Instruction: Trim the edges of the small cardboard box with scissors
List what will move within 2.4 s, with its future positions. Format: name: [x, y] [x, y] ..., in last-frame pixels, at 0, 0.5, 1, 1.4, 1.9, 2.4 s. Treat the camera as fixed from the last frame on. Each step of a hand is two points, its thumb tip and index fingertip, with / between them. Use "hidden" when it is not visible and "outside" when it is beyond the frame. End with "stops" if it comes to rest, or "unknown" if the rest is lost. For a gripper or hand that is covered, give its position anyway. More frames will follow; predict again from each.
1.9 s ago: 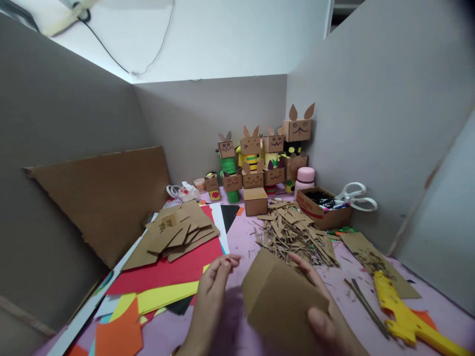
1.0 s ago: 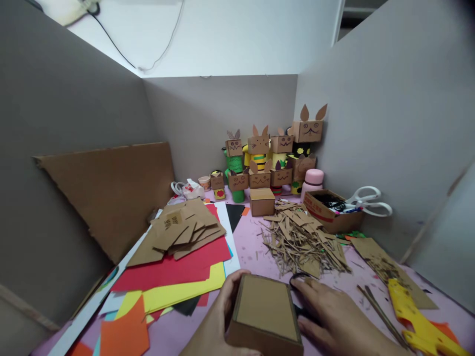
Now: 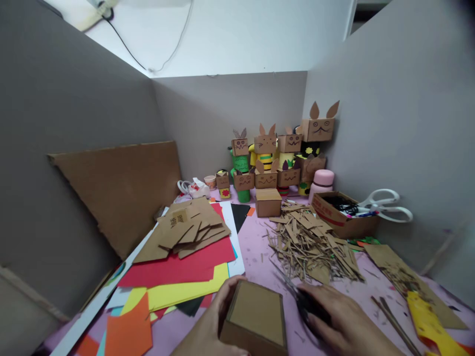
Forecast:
small brown cardboard box: [255, 318] [258, 323] [259, 323] [260, 323] stops
black-handled scissors: [303, 301] [310, 313] [311, 326] [313, 329] [315, 332] [313, 337]
left hand: outside/[248, 284] outside/[257, 295] unknown
right hand: [312, 318]/[295, 292] [312, 341]/[296, 307] [330, 355]/[309, 321] unknown

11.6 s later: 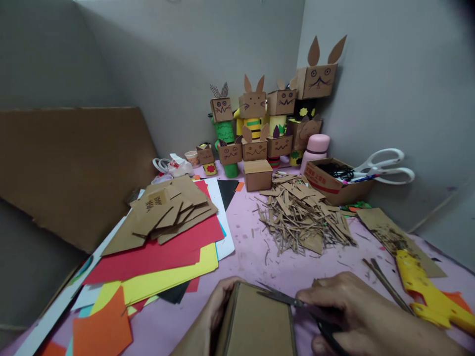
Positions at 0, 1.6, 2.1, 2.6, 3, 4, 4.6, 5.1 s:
small brown cardboard box: hidden hidden hidden hidden [263, 326] [268, 330] [269, 330] [272, 331]

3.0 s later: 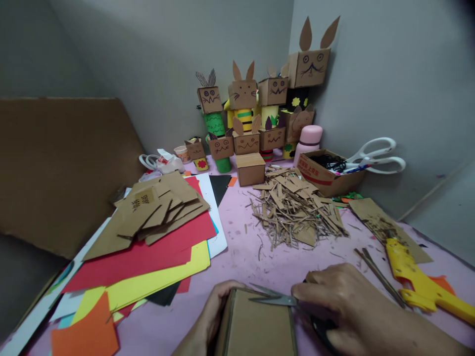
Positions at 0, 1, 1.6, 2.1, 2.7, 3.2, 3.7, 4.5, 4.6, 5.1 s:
small brown cardboard box: [256, 323] [261, 327] [262, 327] [265, 329] [268, 330] [269, 332] [273, 333] [248, 317] [245, 318] [244, 333]
black-handled scissors: [301, 305] [302, 308] [304, 310] [302, 311] [302, 312] [303, 312] [301, 312] [301, 277] [297, 278] [290, 283]
left hand: [235, 290]/[254, 297] [239, 320]/[251, 296] [238, 306]/[255, 301] unknown
right hand: [332, 325]/[312, 323] [340, 327]/[314, 325] [341, 330]/[314, 325] [341, 327]/[311, 323] [340, 328]/[312, 326] [342, 330]/[310, 324] [331, 326]/[308, 327] [291, 297]/[279, 277] [287, 299]/[275, 275] [290, 306]/[269, 268]

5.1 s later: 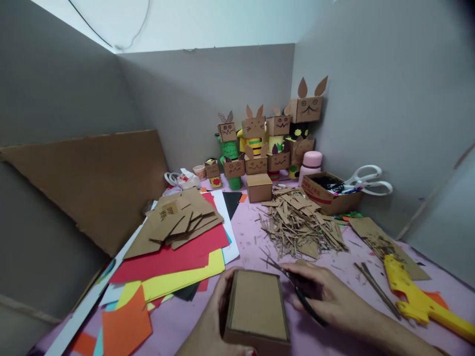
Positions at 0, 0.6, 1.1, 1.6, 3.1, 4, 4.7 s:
small brown cardboard box: [257, 312] [258, 314] [260, 307] [260, 307] [253, 313] [248, 316] [247, 302]
black-handled scissors: [294, 284] [299, 296] [292, 294] [292, 294] [287, 303] [283, 292] [288, 294]
left hand: outside/[243, 272] outside/[255, 281] [267, 350]/[255, 278] outside/[258, 277] unknown
right hand: [294, 303]/[276, 271] [325, 315]/[290, 294] [316, 310]/[287, 304] [306, 305]/[288, 304] [282, 336]/[261, 294] [273, 306]/[263, 288] [279, 320]/[269, 284]

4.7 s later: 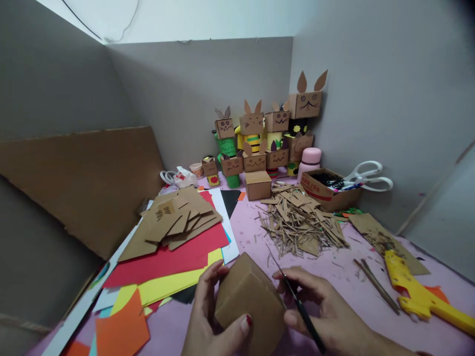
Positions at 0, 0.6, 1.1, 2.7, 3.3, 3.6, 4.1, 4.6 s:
small brown cardboard box: [250, 305] [243, 301] [255, 302] [262, 302] [264, 303] [265, 303] [267, 304] [269, 305]
black-handled scissors: [292, 295] [295, 291] [301, 311] [306, 319] [308, 322] [309, 323] [306, 322] [303, 324]
left hand: [247, 309]/[221, 268] [230, 294]/[227, 259] [239, 309]/[239, 263] [246, 320]/[242, 263] [251, 325]/[246, 265] [253, 325]/[247, 264] [255, 327]/[247, 266] [258, 331]/[250, 268]
right hand: [284, 322]/[272, 284] [293, 328]/[274, 286] [304, 349]/[297, 331] [304, 335]/[309, 336] [307, 338]/[313, 334] [309, 332]/[308, 331] [310, 333]/[302, 321] [308, 344]/[297, 311]

